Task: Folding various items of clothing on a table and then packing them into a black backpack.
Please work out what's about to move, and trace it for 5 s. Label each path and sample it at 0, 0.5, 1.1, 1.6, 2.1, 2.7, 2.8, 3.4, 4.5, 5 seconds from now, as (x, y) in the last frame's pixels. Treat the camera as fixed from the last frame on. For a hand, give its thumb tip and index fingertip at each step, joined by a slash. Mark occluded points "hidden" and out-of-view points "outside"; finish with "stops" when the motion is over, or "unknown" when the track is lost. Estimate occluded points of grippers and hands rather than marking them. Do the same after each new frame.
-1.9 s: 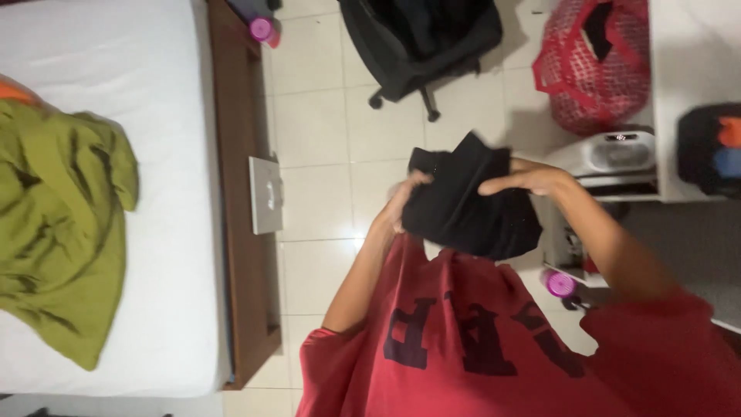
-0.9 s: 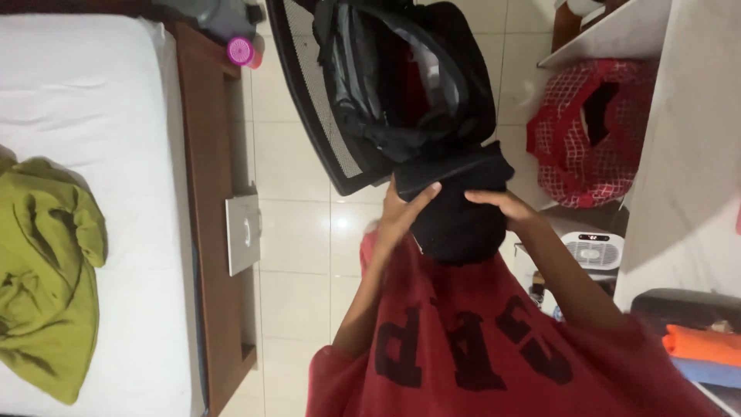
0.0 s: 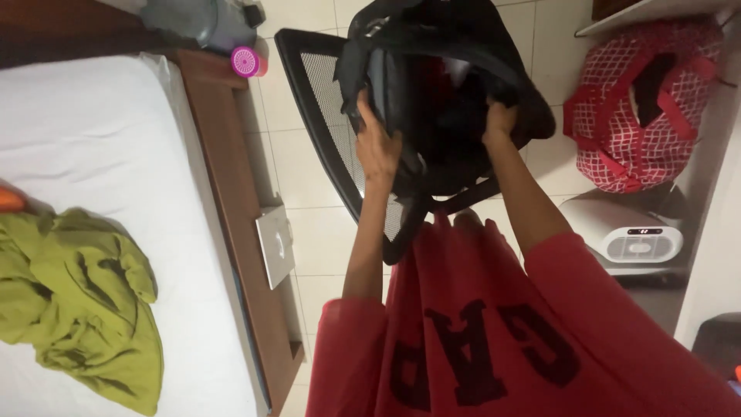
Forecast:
black backpack: (426, 98) (426, 116) (413, 111) (409, 102) (423, 184) stops
left hand: (394, 137)/(362, 91) (397, 144)/(367, 98) (390, 134)/(350, 92) (394, 131)/(353, 82) (532, 219)/(562, 191) outside outside outside outside outside
right hand: (488, 95)/(508, 95) (452, 109)/(458, 103) (419, 139)/(422, 113) (436, 138)/(432, 124) (565, 283)/(593, 275) outside outside outside outside outside

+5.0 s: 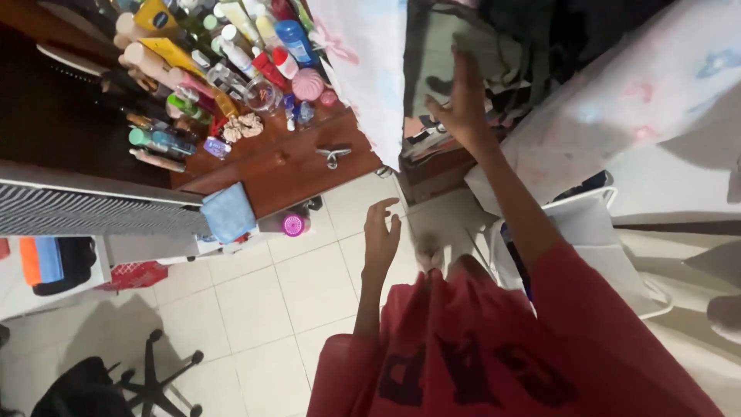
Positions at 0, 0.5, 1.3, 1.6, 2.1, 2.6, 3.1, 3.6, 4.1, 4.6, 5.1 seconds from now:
light green garment: (457, 64) (445, 70) (471, 144) (449, 197) (389, 250) (214, 401) outside outside outside outside outside
left hand: (394, 217)/(398, 201) (405, 220)/(410, 204) (437, 177)/(422, 165) (433, 214)/(428, 205) (402, 260)/(381, 232) outside/(210, 410) outside outside outside outside outside
right hand: (425, 90)/(451, 47) (430, 55)/(448, 52) (477, 134)/(494, 113) (472, 142)/(472, 137) (366, 239)/(369, 234) (205, 393)/(227, 365) (138, 409)/(151, 391) outside outside outside outside

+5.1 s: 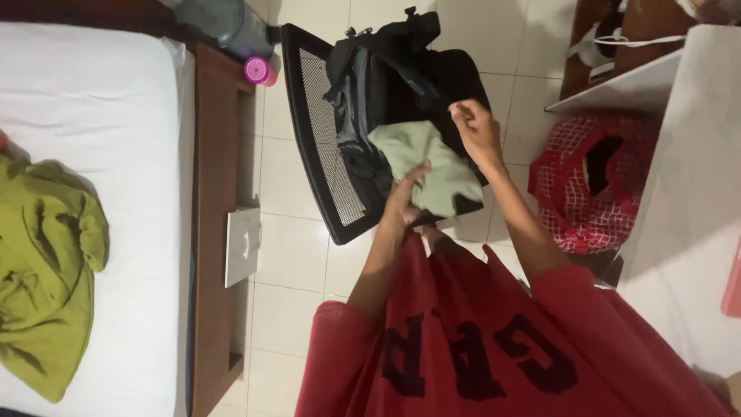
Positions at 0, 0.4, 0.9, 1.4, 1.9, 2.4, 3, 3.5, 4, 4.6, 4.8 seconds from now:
light green garment: (426, 164) (424, 128) (425, 106) hidden hidden hidden hidden hidden hidden hidden hidden
black backpack: (391, 104) (406, 120) (393, 121) (401, 113) stops
left hand: (447, 155)/(424, 159) (421, 123)/(409, 139) (417, 105)/(423, 108) (414, 110)/(411, 109) (469, 224)/(482, 200) outside outside outside outside outside outside
right hand: (452, 107)/(452, 103) (455, 96)/(461, 91) (446, 84)/(447, 87) (465, 111)/(474, 94) (506, 319)/(521, 316) outside outside outside outside outside outside

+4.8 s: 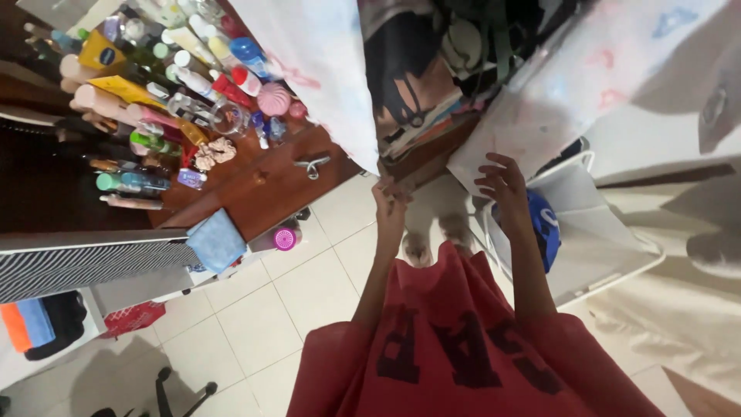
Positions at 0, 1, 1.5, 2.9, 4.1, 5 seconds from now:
black garment with straps: hidden hidden outside outside (434, 185) (317, 339)
left hand: (403, 194)/(393, 179) (430, 176)/(426, 165) (417, 186)/(411, 178) (427, 159)/(422, 150) (326, 283)/(346, 279) outside
right hand: (492, 172)/(490, 157) (448, 20)/(449, 0) outside outside (436, 110)/(458, 101) (293, 252)/(280, 253)

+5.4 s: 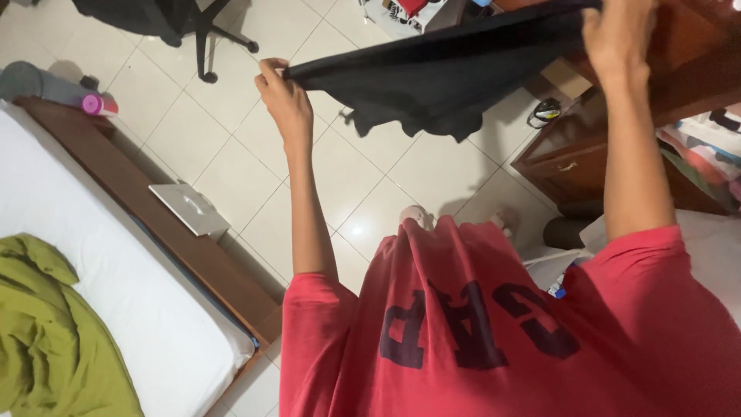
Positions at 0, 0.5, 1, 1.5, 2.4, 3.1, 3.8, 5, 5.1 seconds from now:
black garment with straps: (440, 79) (433, 114) (428, 102) (392, 139) (308, 10) outside outside outside outside
left hand: (288, 91)/(294, 73) (271, 82)/(294, 82) (353, 159)/(356, 156) (325, 165)/(319, 145) outside outside outside outside outside
right hand: (589, 8)/(602, 8) (586, 78)/(576, 83) (453, 153)/(455, 140) (456, 120)/(456, 101) outside outside outside outside outside

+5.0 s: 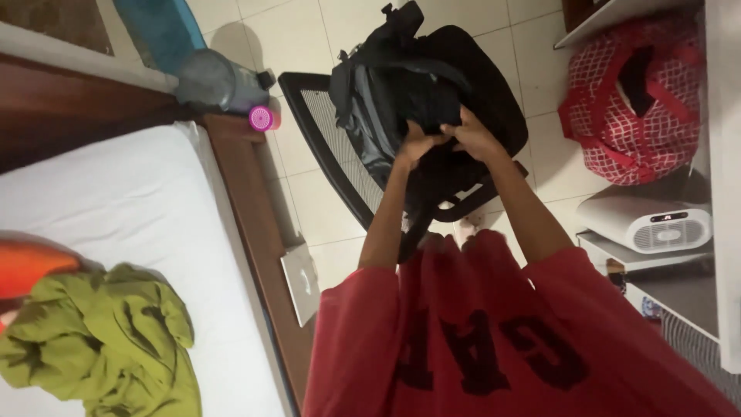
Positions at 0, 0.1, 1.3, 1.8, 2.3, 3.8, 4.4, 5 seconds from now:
left hand: (454, 140)/(421, 117) (451, 148)/(418, 130) (584, 336)/(616, 340) outside outside outside outside outside
right hand: (438, 130)/(448, 101) (438, 129)/(444, 104) outside outside outside outside outside outside

